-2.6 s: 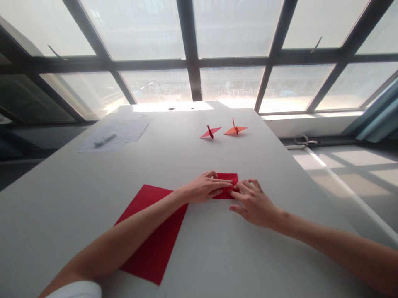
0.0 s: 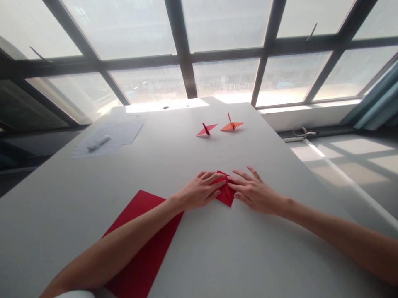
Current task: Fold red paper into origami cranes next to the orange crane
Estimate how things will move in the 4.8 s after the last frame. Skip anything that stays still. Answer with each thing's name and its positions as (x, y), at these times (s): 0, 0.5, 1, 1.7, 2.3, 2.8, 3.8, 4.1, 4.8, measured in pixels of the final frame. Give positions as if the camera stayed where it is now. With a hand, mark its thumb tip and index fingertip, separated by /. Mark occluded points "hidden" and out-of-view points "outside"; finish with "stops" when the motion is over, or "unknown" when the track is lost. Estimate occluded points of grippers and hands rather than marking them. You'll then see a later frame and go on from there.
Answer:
small folded red paper: (225, 188) (225, 188) (225, 188) (224, 192) stops
left hand: (220, 192)/(230, 184) (221, 203)/(233, 193) (220, 202)/(233, 191) (223, 200)/(232, 196) (230, 195)/(235, 195) (228, 195)/(236, 193) (226, 194)/(235, 192) stops
right hand: (237, 194)/(226, 187) (239, 192)/(228, 188) (239, 195)/(228, 189) (241, 194)/(233, 193) (245, 209)/(238, 201) (247, 207)/(240, 202) (251, 206)/(241, 200) (252, 206)/(241, 200) (250, 205)/(240, 195)

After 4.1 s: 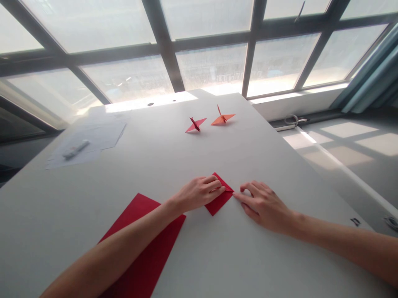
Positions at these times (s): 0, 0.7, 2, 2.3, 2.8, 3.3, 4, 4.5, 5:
left hand: (217, 191)/(224, 190) (218, 193)/(225, 191) (218, 193)/(225, 191) (218, 193)/(224, 191) (218, 193)/(225, 191) (228, 221)/(234, 190) (226, 223)/(230, 189) (214, 215)/(213, 186) (232, 218)/(226, 186)
right hand: (246, 202)/(235, 197) (244, 201)/(233, 192) (240, 200)/(234, 194) (239, 200)/(234, 192) (239, 200)/(231, 190) stops

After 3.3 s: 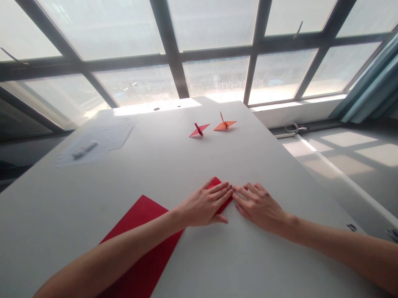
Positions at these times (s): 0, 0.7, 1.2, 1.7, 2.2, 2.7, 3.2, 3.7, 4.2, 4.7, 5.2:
left hand: (229, 222)/(234, 192) (227, 224)/(231, 191) (215, 216)/(215, 188) (233, 219)/(227, 189) (208, 202)/(203, 181) (224, 220)/(224, 190) (224, 210)/(226, 196) (217, 195)/(218, 199) (218, 193)/(218, 196) (217, 193)/(222, 195) (218, 195)/(222, 196)
right hand: (238, 202)/(231, 194) (239, 202)/(230, 194) (239, 202)/(229, 195) (240, 202)/(231, 195) (241, 202)/(230, 195) (241, 201)/(231, 194) (235, 198)/(231, 196) (236, 193)/(232, 196) (239, 195)/(233, 198) (239, 201)/(231, 197) (235, 205)/(227, 198)

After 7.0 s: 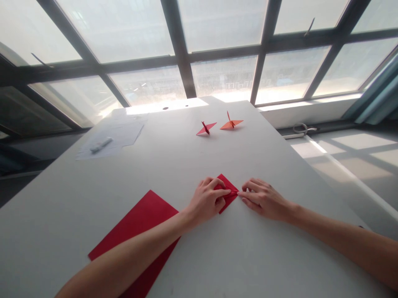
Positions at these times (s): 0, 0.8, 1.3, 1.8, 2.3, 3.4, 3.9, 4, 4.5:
small folded red paper: (223, 194) (223, 193) (223, 194) (222, 193) (224, 186) stops
left hand: (222, 195)/(233, 193) (221, 197)/(238, 193) (225, 192)/(233, 191) (219, 192)/(227, 195) (216, 189)/(227, 180) (217, 180)/(214, 188) (216, 179)/(213, 183) (216, 179)/(216, 178) (234, 208)/(234, 181)
right hand: (245, 198)/(239, 197) (247, 196)/(238, 194) (246, 198)/(238, 195) (246, 198)/(238, 195) (243, 202)/(234, 198) (238, 213)/(232, 200) (240, 210)/(232, 203) stops

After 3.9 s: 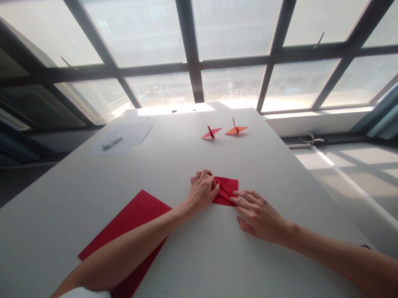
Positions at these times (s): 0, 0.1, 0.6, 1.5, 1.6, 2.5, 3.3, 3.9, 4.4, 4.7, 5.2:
left hand: (218, 183)/(214, 187) (218, 183)/(218, 182) (233, 214)/(236, 187) (228, 217)/(231, 193) (228, 216)/(230, 193) (229, 220)/(231, 194) (230, 220)/(231, 192) (229, 219)/(231, 194) (228, 218)/(231, 193) (226, 215)/(229, 190) (212, 185)/(215, 179)
right hand: (240, 217)/(232, 209) (240, 217)/(232, 209) (239, 217)/(231, 209) (241, 214)/(228, 205) (241, 214)/(228, 204) (240, 214)/(229, 207) (242, 204)/(230, 199) (242, 204)/(230, 197) (240, 210)/(229, 206) stops

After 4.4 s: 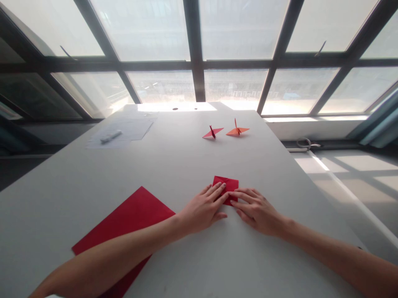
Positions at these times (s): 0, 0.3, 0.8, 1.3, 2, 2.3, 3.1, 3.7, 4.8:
left hand: (228, 217)/(232, 192) (226, 214)/(230, 190) (213, 184)/(216, 178) (216, 183)/(213, 185) (234, 218)/(233, 189) (230, 215)/(231, 187) (231, 215)/(235, 187) (231, 220)/(240, 196) (228, 214)/(239, 196)
right hand: (240, 210)/(229, 205) (240, 210)/(229, 205) (239, 212)/(229, 206) (239, 212)/(228, 206) (237, 212)/(228, 205) (239, 212)/(228, 206) (244, 197)/(233, 186) (237, 189)/(227, 183) (236, 189)/(229, 181)

